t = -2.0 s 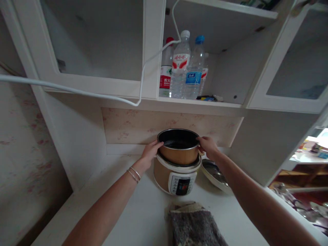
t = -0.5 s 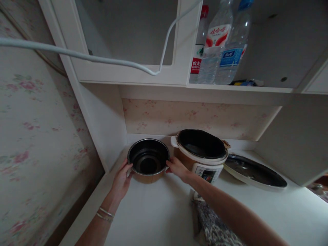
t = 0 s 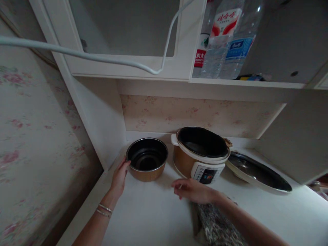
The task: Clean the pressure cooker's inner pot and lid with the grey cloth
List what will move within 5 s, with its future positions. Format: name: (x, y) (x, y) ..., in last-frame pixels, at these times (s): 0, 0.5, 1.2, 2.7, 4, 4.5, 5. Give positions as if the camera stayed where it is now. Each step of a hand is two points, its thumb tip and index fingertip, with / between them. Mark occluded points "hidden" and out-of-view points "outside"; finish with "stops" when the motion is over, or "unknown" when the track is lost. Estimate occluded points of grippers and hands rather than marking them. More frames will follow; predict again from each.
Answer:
grey patterned cloth: (218, 224) (220, 220) (193, 198) (138, 158) hidden hidden (143, 164)
right hand: (175, 191)/(171, 187) outside/(208, 213) (200, 203)/(187, 181) (132, 161)/(134, 159) unknown

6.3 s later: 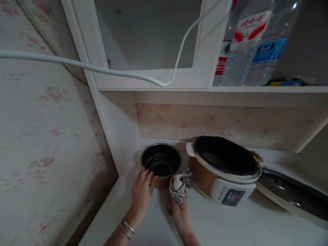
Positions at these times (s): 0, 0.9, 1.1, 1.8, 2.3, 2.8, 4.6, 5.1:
left hand: (154, 179)/(154, 173) (150, 173)/(152, 167) (147, 170)/(149, 166) (147, 171)/(149, 167) (147, 178)/(151, 170) (158, 184)/(160, 176) (147, 169)/(149, 163) (153, 177)/(154, 172)

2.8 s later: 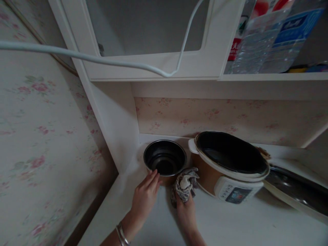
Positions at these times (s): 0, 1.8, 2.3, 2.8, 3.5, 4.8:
left hand: (159, 182)/(162, 174) (147, 166)/(149, 160) (153, 175)/(154, 169) (147, 173)/(151, 166) (149, 170)/(153, 164) (152, 177)/(155, 168)

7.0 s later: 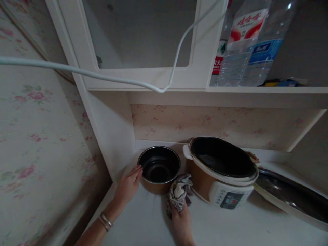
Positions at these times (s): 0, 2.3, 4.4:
copper-coloured inner pot with black lining: (159, 169) (183, 180) (183, 180)
grey patterned cloth: (179, 193) (229, 139) hidden
left hand: (142, 172)/(144, 168) (234, 137)/(222, 131) unknown

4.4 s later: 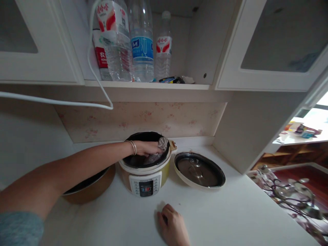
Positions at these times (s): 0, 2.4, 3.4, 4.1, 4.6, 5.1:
grey patterned cloth: hidden (161, 149) hidden (148, 146) outside outside
right hand: (160, 212)/(161, 222) (162, 213)/(162, 224) (165, 216)/(166, 229) (160, 220)/(163, 234) outside outside

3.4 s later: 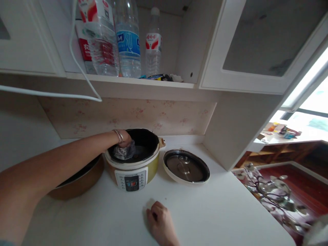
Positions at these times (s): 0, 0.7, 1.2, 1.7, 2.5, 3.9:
copper-coloured inner pot with black lining: (77, 178) (77, 178) (77, 178) (77, 178) (68, 172) (131, 136)
grey patterned cloth: hidden (134, 139) (160, 233) (144, 230) stops
right hand: (149, 210)/(150, 222) (144, 214)/(146, 227) outside outside (77, 173)/(91, 164) (151, 132)/(151, 127)

